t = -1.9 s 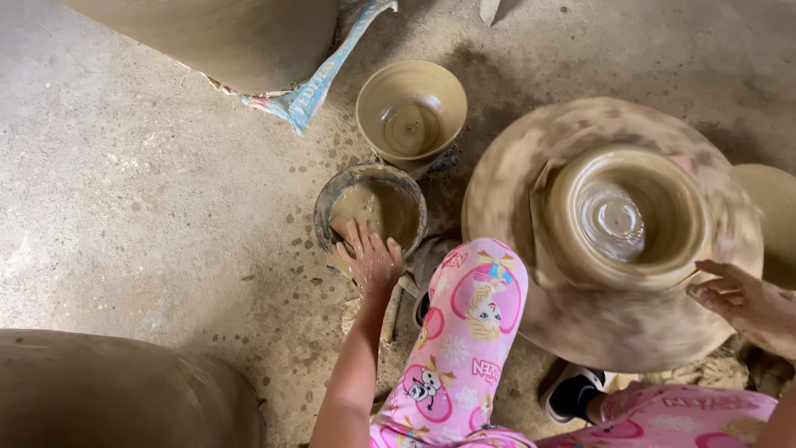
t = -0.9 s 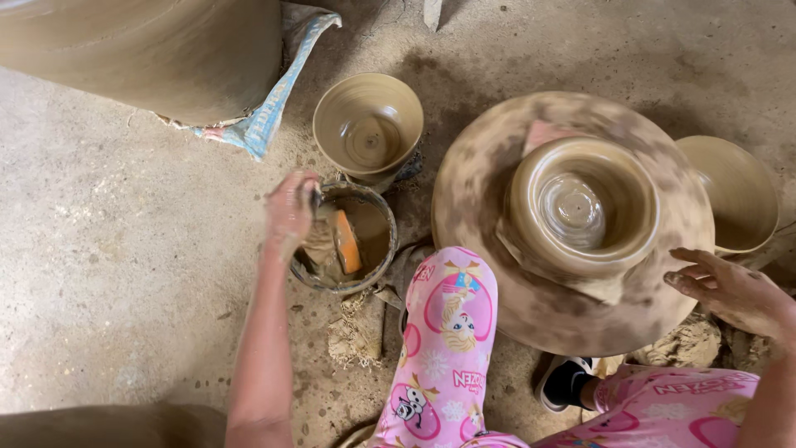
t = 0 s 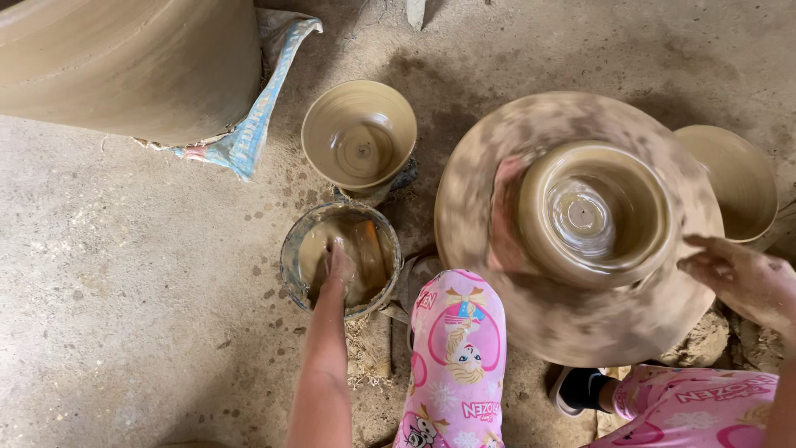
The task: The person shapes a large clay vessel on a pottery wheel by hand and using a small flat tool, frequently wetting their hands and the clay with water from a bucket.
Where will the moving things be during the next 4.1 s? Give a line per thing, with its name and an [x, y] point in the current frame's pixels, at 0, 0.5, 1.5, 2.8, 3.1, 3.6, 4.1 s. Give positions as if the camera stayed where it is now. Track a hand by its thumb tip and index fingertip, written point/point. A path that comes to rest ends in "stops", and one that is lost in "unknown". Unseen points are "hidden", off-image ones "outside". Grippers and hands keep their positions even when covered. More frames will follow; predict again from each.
round pottery wheel: [578, 229] [579, 240] [574, 252] [670, 294] [623, 255] [577, 228] [542, 232]
large wet clay vessel: [597, 213] [592, 218] [589, 234] [680, 268] [632, 231] [580, 207] [541, 219]
muddy blue cloth: [348, 244] [357, 234] [318, 253] [454, 198] [611, 156] [517, 166] [556, 187]
left hand: [341, 236]/[342, 242] [362, 232]/[359, 230] [352, 279]/[353, 284] [458, 229]/[476, 197] [645, 120]/[584, 157] [486, 129]/[481, 116] [585, 148]/[558, 152]
right hand: [685, 266]/[687, 242] [396, 267]/[355, 186] [344, 266]/[306, 250] [438, 194]/[449, 171] [706, 187]/[697, 167] [730, 266]/[728, 256] [691, 186]/[691, 183]

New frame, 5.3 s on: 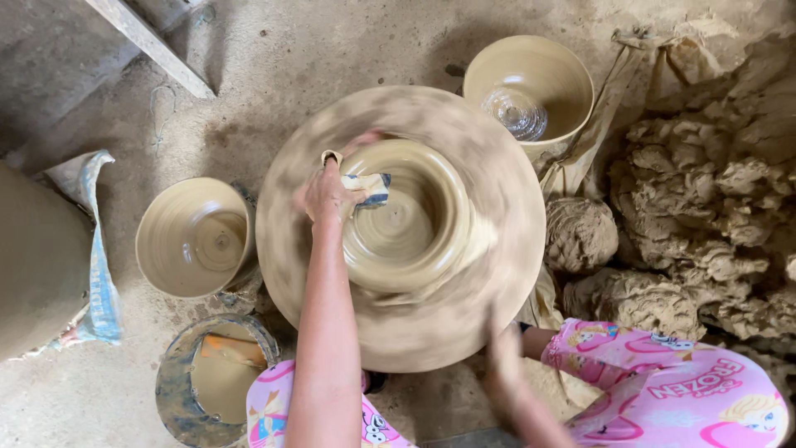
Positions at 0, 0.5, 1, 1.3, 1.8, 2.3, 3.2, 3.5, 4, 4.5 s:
left hand: [367, 196]/[339, 167] [365, 197]/[336, 173] [364, 190]/[338, 165] [364, 194]/[338, 169] [367, 192]/[333, 167] [359, 190]/[327, 167] [359, 193]/[331, 167] [355, 193]/[332, 165] [356, 191]/[331, 169] [350, 188]/[331, 168]
right hand: [487, 310]/[492, 298] [500, 123]/[506, 105] [435, 416]/[420, 397] [495, 123]/[504, 97] [446, 418]/[427, 396] [516, 259]/[525, 249] [436, 405]/[432, 391] [516, 130]/[542, 112] [453, 387]/[442, 381] [504, 296]/[515, 277]

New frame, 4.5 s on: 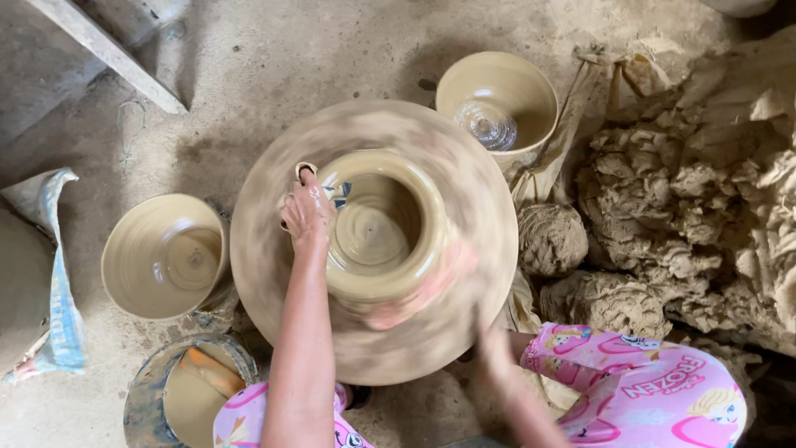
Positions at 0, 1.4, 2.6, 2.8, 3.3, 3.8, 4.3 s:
right hand: [480, 303]/[489, 284] [490, 292]/[498, 277] [493, 122]/[490, 113] [505, 216]/[504, 219] [460, 324]/[441, 288] [507, 230]/[500, 233] [453, 344]/[436, 319]

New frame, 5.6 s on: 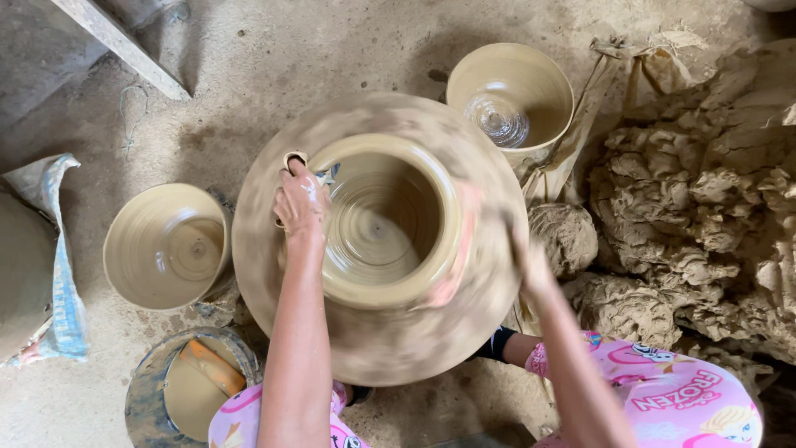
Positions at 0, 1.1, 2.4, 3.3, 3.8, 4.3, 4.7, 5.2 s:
muddy blue cloth: [323, 174] [321, 175] [316, 172] [315, 168] [314, 170] [312, 169] [308, 167] [303, 168]
left hand: [324, 190]/[298, 169] [324, 190]/[297, 171] [318, 188]/[291, 170] [315, 181]/[291, 168] [315, 182]/[292, 170] [313, 182]/[290, 168] [315, 186]/[287, 171] [309, 185]/[281, 171]
right hand: [517, 225]/[506, 217] [428, 446]/[413, 429] [515, 203]/[537, 217] [506, 292]/[504, 282] [523, 171]/[512, 166] [413, 431]/[410, 396] [416, 433]/[405, 400] [416, 439]/[405, 405]

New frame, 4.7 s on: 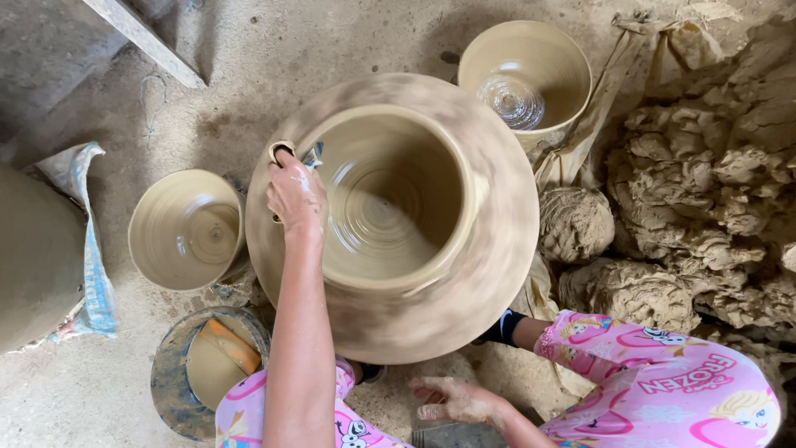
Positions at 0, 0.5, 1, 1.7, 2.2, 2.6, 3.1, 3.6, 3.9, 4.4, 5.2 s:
round pottery wheel: [392, 219] [390, 219] [394, 218] [410, 218] [414, 210] [410, 211] [415, 213] [419, 212] [419, 211] [418, 213] [399, 220]
large wet clay vessel: [383, 199] [379, 198] [383, 195] [389, 190] [390, 186] [385, 187] [387, 179] [390, 181] [388, 183] [380, 176] [381, 180]
muddy blue cloth: [308, 154] [303, 155] [301, 156] [303, 157] [303, 158] [330, 202] [322, 194] [326, 205] [328, 212] [321, 212] [198, 423]
left hand: [316, 173]/[287, 159] [309, 172]/[281, 159] [306, 172]/[282, 164] [305, 172]/[286, 171] [303, 171]/[285, 173] [323, 182]/[307, 206] [299, 181]/[279, 184] [300, 190]/[284, 189] [303, 193]/[286, 195] [292, 196]/[276, 201] [199, 433]/[175, 430]
right hand: [424, 418]/[413, 385] [423, 423]/[414, 390] [437, 425]/[420, 390] [575, 274]/[552, 212] [535, 180]/[550, 141] [521, 183]/[535, 141] [513, 182]/[528, 143] [515, 177]/[530, 147] [519, 177]/[532, 144] [524, 176]/[541, 147] [569, 193]/[587, 170]

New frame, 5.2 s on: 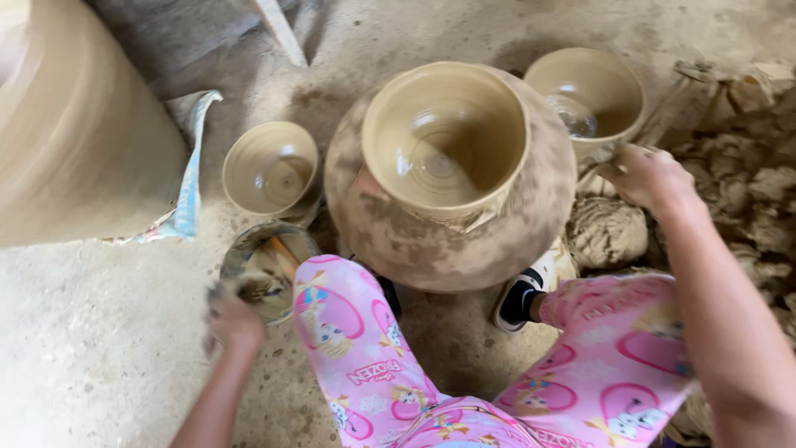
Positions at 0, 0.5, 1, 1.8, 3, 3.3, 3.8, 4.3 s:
round pottery wheel: [450, 178] [449, 190] [447, 194] [440, 186] [446, 172] [414, 153] [426, 159] [425, 159]
large wet clay vessel: [444, 141] [456, 150] [456, 164] [446, 152] [458, 142] [457, 131] [448, 126] [448, 129]
flat orange tool: [284, 254] [284, 254] [270, 269] hidden [376, 176] [379, 174] [374, 176] [386, 184]
left hand: [244, 316]/[226, 309] [282, 279]/[277, 289] [282, 276]/[262, 283] [270, 249]/[260, 257] [395, 192]/[386, 181] [399, 194]/[389, 180] [400, 198]/[377, 185] [408, 201]/[395, 192]
right hand: [598, 172]/[618, 161] [577, 156]/[601, 152] [556, 218]/[541, 232] [570, 170]/[558, 187] [420, 297]/[419, 300] [421, 124]/[422, 123] [385, 159]/[409, 169] [382, 160]/[409, 169]

